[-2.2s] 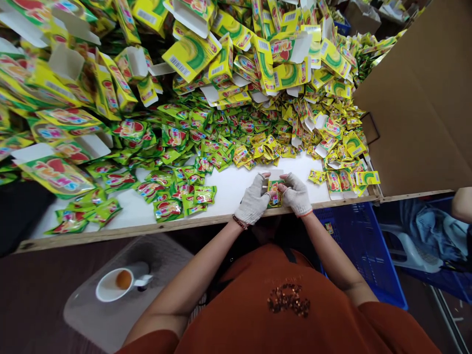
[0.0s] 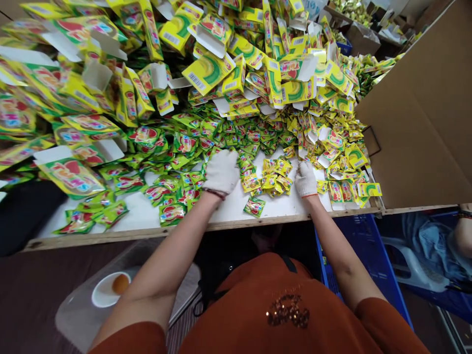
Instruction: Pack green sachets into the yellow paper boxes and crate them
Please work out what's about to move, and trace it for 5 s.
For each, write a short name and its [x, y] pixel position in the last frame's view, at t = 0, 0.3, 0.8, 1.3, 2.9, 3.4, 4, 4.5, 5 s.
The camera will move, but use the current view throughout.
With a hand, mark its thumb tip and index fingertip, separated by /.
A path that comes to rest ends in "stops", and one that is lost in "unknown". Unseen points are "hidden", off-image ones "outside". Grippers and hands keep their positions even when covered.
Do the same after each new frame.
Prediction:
yellow paper box: [336, 192] [336, 192] [336, 192] [336, 192] hidden hidden [339, 200] [289, 227] [278, 198]
yellow paper box: hidden hidden hidden hidden hidden hidden [282, 155] [277, 145] [277, 145]
bunch of green and yellow sachets: hidden hidden [303, 182] [275, 189] [307, 191] hidden hidden hidden [298, 195]
right hand: [298, 174]/[294, 166] [301, 174]/[303, 169] [300, 182]/[304, 178] [277, 190]/[283, 186] [310, 197]/[309, 190] unknown

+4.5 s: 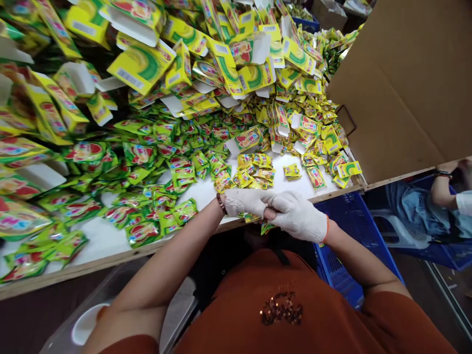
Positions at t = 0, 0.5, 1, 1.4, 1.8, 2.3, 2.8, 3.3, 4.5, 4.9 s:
yellow paper box: [267, 222] [256, 195] [262, 200] [266, 197] [267, 194] [261, 196] [258, 199] [259, 199] hidden hidden
yellow paper box: [249, 139] [249, 139] [249, 139] [249, 139] [249, 139] [249, 139] [249, 139] [249, 139] [250, 134] [257, 186]
left hand: [277, 219]/[284, 203] [254, 200]/[255, 183] [256, 204]/[261, 186] [260, 200]/[261, 180] [267, 199]/[271, 177] [261, 195]/[254, 186] [253, 191]/[251, 181] [254, 188]/[255, 188] [249, 147]/[245, 129] [258, 178]/[267, 181]
right hand: [272, 213]/[270, 215] [273, 186]/[273, 179] [273, 194]/[271, 191] [271, 193]/[269, 194] [268, 200]/[261, 201] [268, 189]/[270, 183] [262, 188]/[260, 179] [260, 187]/[259, 187] [299, 184]/[289, 185] [281, 197]/[291, 170]

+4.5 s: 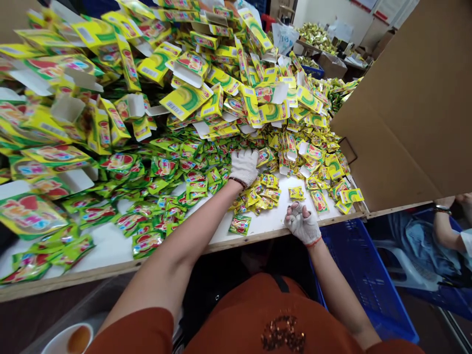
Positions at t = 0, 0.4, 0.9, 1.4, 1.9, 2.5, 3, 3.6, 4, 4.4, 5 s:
yellow paper box: [262, 157] [266, 205] [255, 204] [252, 204] [257, 209] [270, 214] [269, 220] [269, 220] [269, 220] [269, 222] [274, 209]
bunch of green and yellow sachets: hidden hidden hidden hidden hidden [295, 194] [296, 193] [264, 201] [273, 203] [284, 211] [296, 203]
left hand: [259, 169]/[257, 153] [267, 199]/[274, 201] [237, 207]/[256, 187] [253, 205]/[260, 192] [271, 214]/[264, 200] [284, 219]/[276, 194] [214, 178]/[215, 173] [258, 201]/[249, 202] [272, 206]/[265, 201] [263, 225]/[268, 212] [270, 218]/[275, 200]
right hand: [304, 207]/[294, 207] [286, 218]/[297, 193] [269, 219]/[269, 207] [272, 219]/[269, 213] [260, 223]/[265, 201] [294, 193]/[300, 193] [294, 193]/[297, 192] [266, 200]/[266, 195] [272, 205]/[272, 196] [282, 215]/[280, 212] [297, 200]/[297, 197]

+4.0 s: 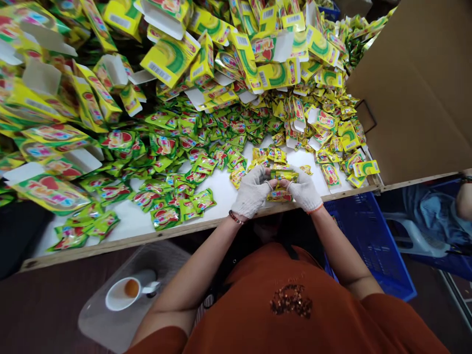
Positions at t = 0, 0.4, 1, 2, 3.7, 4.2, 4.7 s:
yellow paper box: [280, 195] [278, 196] [282, 184] [283, 191] [272, 192] stops
bunch of green and yellow sachets: [281, 177] [292, 186] [305, 177] [297, 184] hidden hidden hidden
left hand: [280, 180]/[272, 175] [271, 199]/[276, 186] [278, 193]/[283, 174] [280, 199]/[283, 181] unknown
right hand: [280, 179]/[280, 169] [290, 190]/[289, 186] [307, 174]/[306, 171] [295, 187]/[293, 186] [283, 185]/[284, 181] [273, 180]/[274, 178] [268, 180]/[268, 182]

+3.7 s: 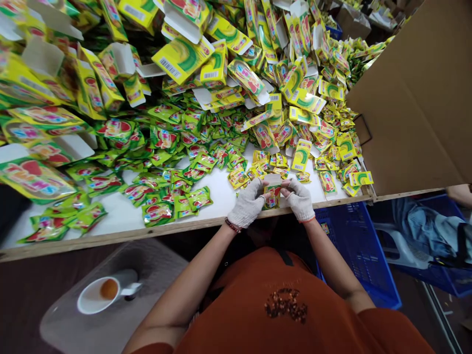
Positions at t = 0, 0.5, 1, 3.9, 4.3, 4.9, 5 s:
right hand: [283, 189]/[283, 185] [273, 183]/[274, 181] [268, 182]/[267, 185] [284, 174]/[282, 179] [285, 174]/[282, 180] [288, 176]/[282, 180] [288, 177]/[282, 180]

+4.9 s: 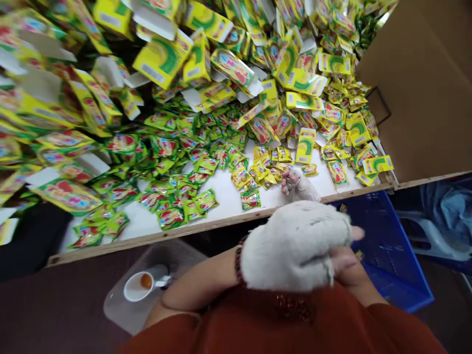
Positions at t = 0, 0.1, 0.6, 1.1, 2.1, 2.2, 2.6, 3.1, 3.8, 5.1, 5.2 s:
yellow paper box: hidden hidden hidden hidden hidden hidden [246, 108] [245, 196] [256, 192] [266, 191] [268, 191]
bunch of green and yellow sachets: hidden hidden [260, 169] [264, 166] [273, 186] [276, 184] [285, 185] [291, 180] [288, 177] [281, 184] hidden
right hand: [288, 171]/[284, 175] [288, 172]/[283, 175] [264, 170]/[264, 171] [262, 171]/[266, 166] [273, 185]/[276, 175] [275, 185]/[276, 178] [286, 182]/[285, 177] [290, 176]/[293, 174] [288, 175]/[288, 172] [284, 189]/[280, 184] [281, 196]/[278, 194]

